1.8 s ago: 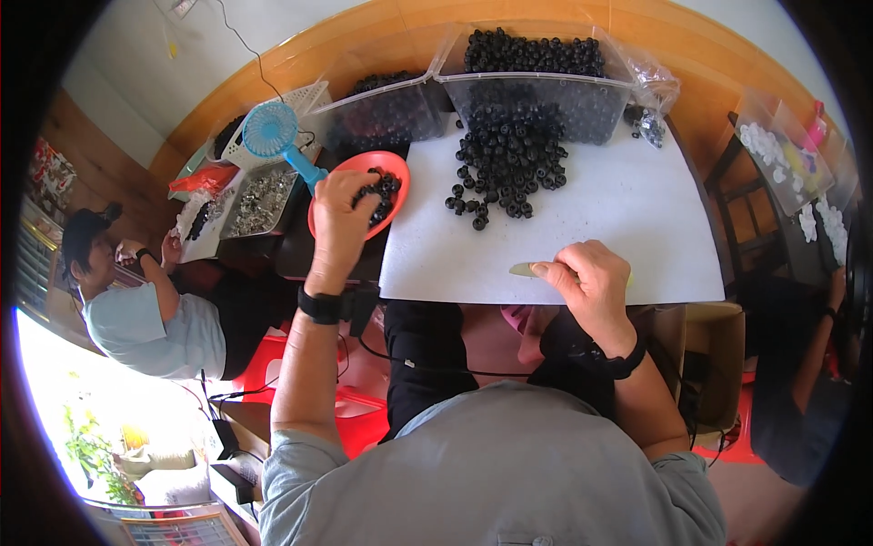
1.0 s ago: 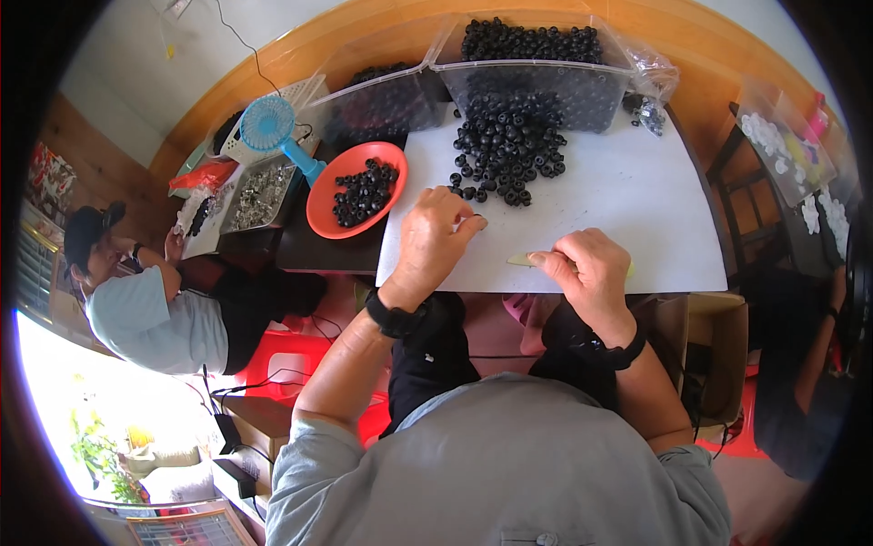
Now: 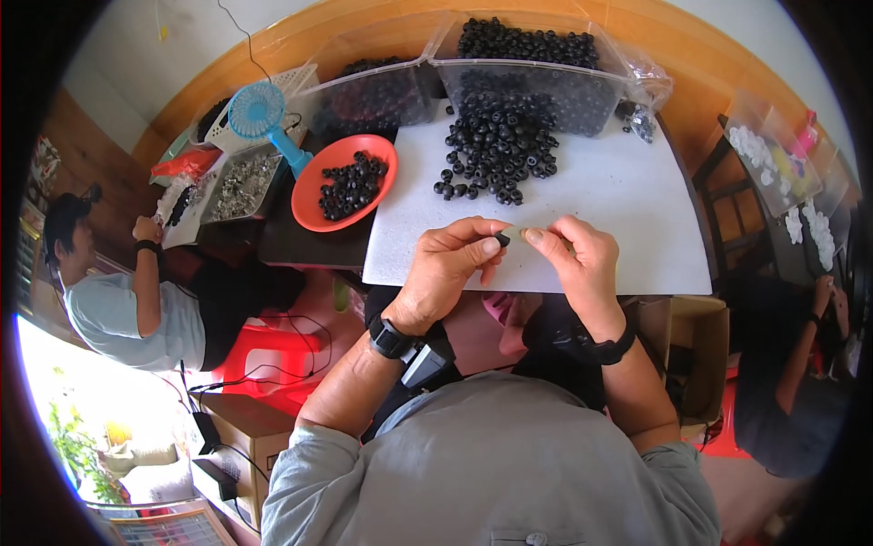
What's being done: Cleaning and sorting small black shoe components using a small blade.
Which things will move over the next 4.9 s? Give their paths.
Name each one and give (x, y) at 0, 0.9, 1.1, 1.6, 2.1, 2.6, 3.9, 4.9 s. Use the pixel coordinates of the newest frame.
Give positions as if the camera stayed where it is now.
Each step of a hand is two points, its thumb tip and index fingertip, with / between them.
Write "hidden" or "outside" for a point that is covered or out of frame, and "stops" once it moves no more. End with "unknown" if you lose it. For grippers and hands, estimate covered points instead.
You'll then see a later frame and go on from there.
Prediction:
small knife: (521, 233) (521, 234) (520, 235) (518, 238) (515, 244) (519, 235) (510, 254) (506, 257)
left hand: (492, 243)/(503, 227) (490, 239)/(507, 223) (490, 240)/(507, 221) (490, 239)/(507, 224) (490, 242)/(507, 228) (493, 244)/(510, 224) (489, 239)/(504, 226) (464, 226)/(469, 197)
right hand: (530, 232)/(553, 247) (531, 231)/(553, 245) (530, 231)/(552, 245) (530, 234)/(552, 249) (524, 241)/(551, 254) (530, 230)/(555, 249) (518, 248)/(546, 259) (520, 251)/(545, 260)

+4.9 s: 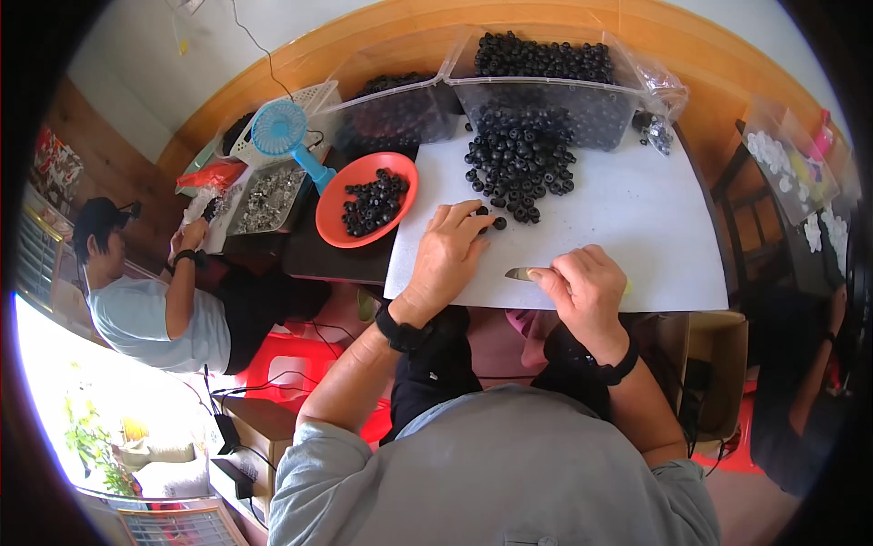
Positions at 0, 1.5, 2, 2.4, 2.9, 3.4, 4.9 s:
small knife: (524, 274) (531, 250) (536, 255) (533, 258) (532, 264) (525, 271) (540, 242)
small black round component: (482, 213) (486, 244) (510, 254) (510, 257) (501, 251) (398, 200) hidden
small black round component: hidden hidden (479, 225) (479, 225) (479, 225) (479, 225) (498, 245)
left hand: (484, 243)/(489, 214) (481, 249)/(492, 229) (507, 260)/(524, 237) (507, 261)/(526, 240) (494, 255)/(509, 235) (413, 206)/(410, 191) (492, 249)/(504, 236)
right hand: (537, 268)/(562, 277) (546, 249)/(559, 251) (545, 251)/(566, 260) (542, 255)/(563, 262) (541, 266)/(563, 269) (535, 270)/(559, 274) (548, 248)/(564, 256)

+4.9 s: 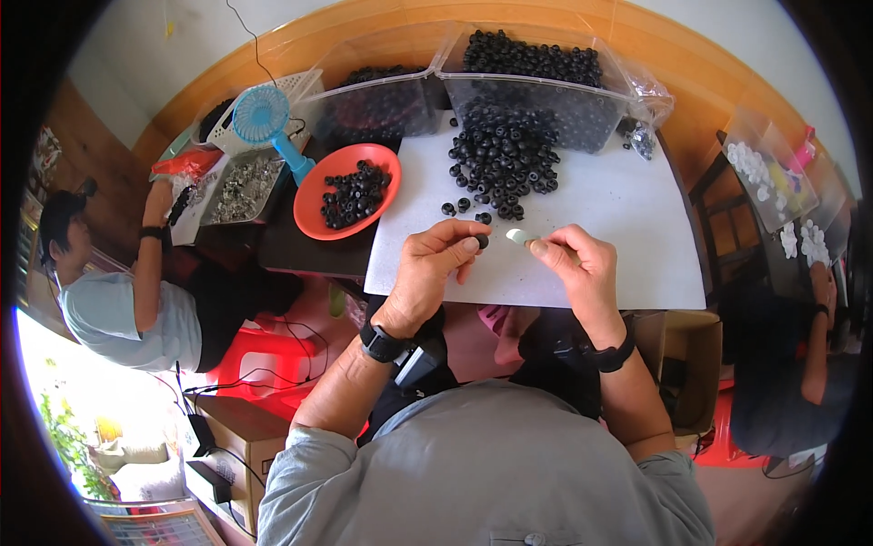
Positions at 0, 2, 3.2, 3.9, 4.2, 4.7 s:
small knife: (522, 239) (515, 253) (506, 264) (506, 262) (524, 254) (521, 244)
small black round component: (483, 218) (483, 218) (485, 219) (483, 228) (482, 232) (500, 249)
left hand: (474, 244)/(486, 232) (486, 256)/(503, 240) (480, 226)/(486, 211) (471, 226)/(479, 213) (477, 235)/(488, 219) (494, 249)/(507, 231)
right hand: (531, 245)/(546, 253) (524, 250)/(545, 259) (519, 261)/(542, 266) (518, 260)/(542, 267) (534, 257)/(550, 261) (533, 246)/(550, 256)

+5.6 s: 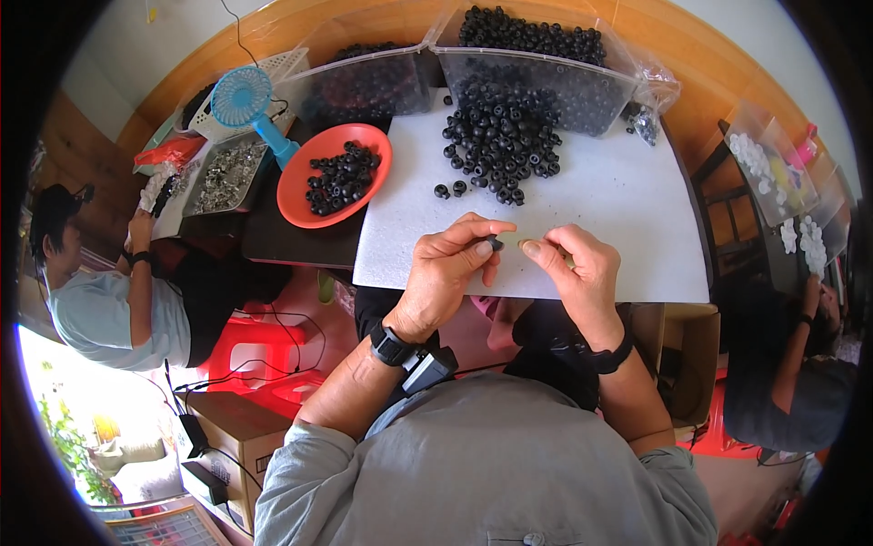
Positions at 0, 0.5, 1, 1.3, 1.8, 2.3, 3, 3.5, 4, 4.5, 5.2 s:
small knife: (516, 243) (514, 255) (495, 249) (491, 241) (490, 227) (495, 225) (483, 229) (485, 243) (511, 209) (510, 223) (508, 242)
small black round component: (492, 244) (460, 225) hidden hidden hidden hidden hidden hidden hidden hidden hidden
left hand: (492, 247)/(510, 226) (455, 236)/(468, 211) (366, 209)/(372, 190) (396, 213)/(402, 205) (418, 207)/(424, 194) (425, 205)/(427, 190) (408, 194)/(416, 183) (405, 205)/(409, 197) (426, 195)/(433, 181) (425, 205)/(427, 184) (445, 190)/(438, 180)
right hand: (529, 243)/(548, 251) (527, 250)/(550, 255) (512, 252)/(532, 257) (501, 247)/(527, 249) (502, 233)/(526, 236) (504, 229)/(529, 232) (491, 232)/(517, 232) (496, 245)/(518, 245) (521, 220)/(537, 221) (522, 231)/(539, 234) (521, 247)/(541, 250)

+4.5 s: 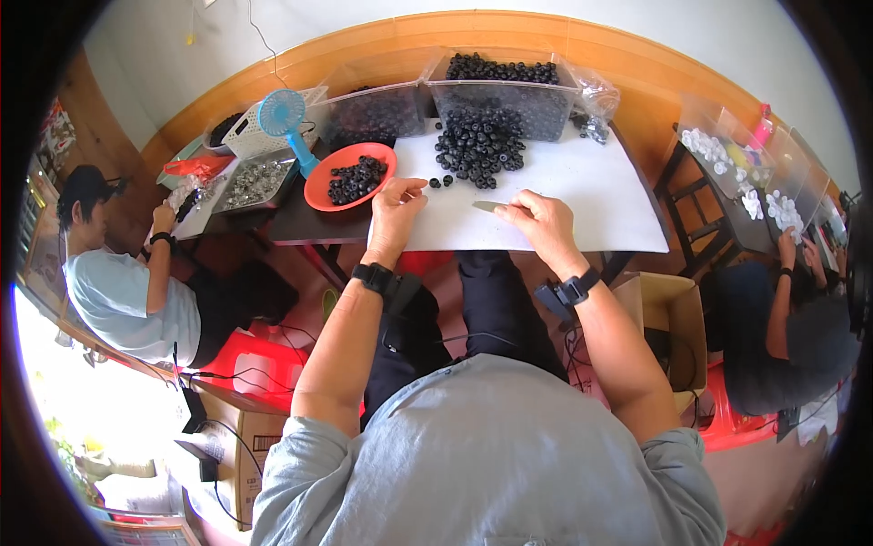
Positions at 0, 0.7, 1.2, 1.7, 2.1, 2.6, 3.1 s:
small knife: (488, 206) (487, 217) (491, 212) (492, 218) (494, 222) (493, 225) (505, 197)
left hand: (422, 200)/(423, 185) (438, 192)/(432, 185) (425, 178)/(423, 177) (425, 185)/(427, 184) (430, 189)/(427, 187) (434, 194)/(432, 186) (448, 186)/(457, 179)

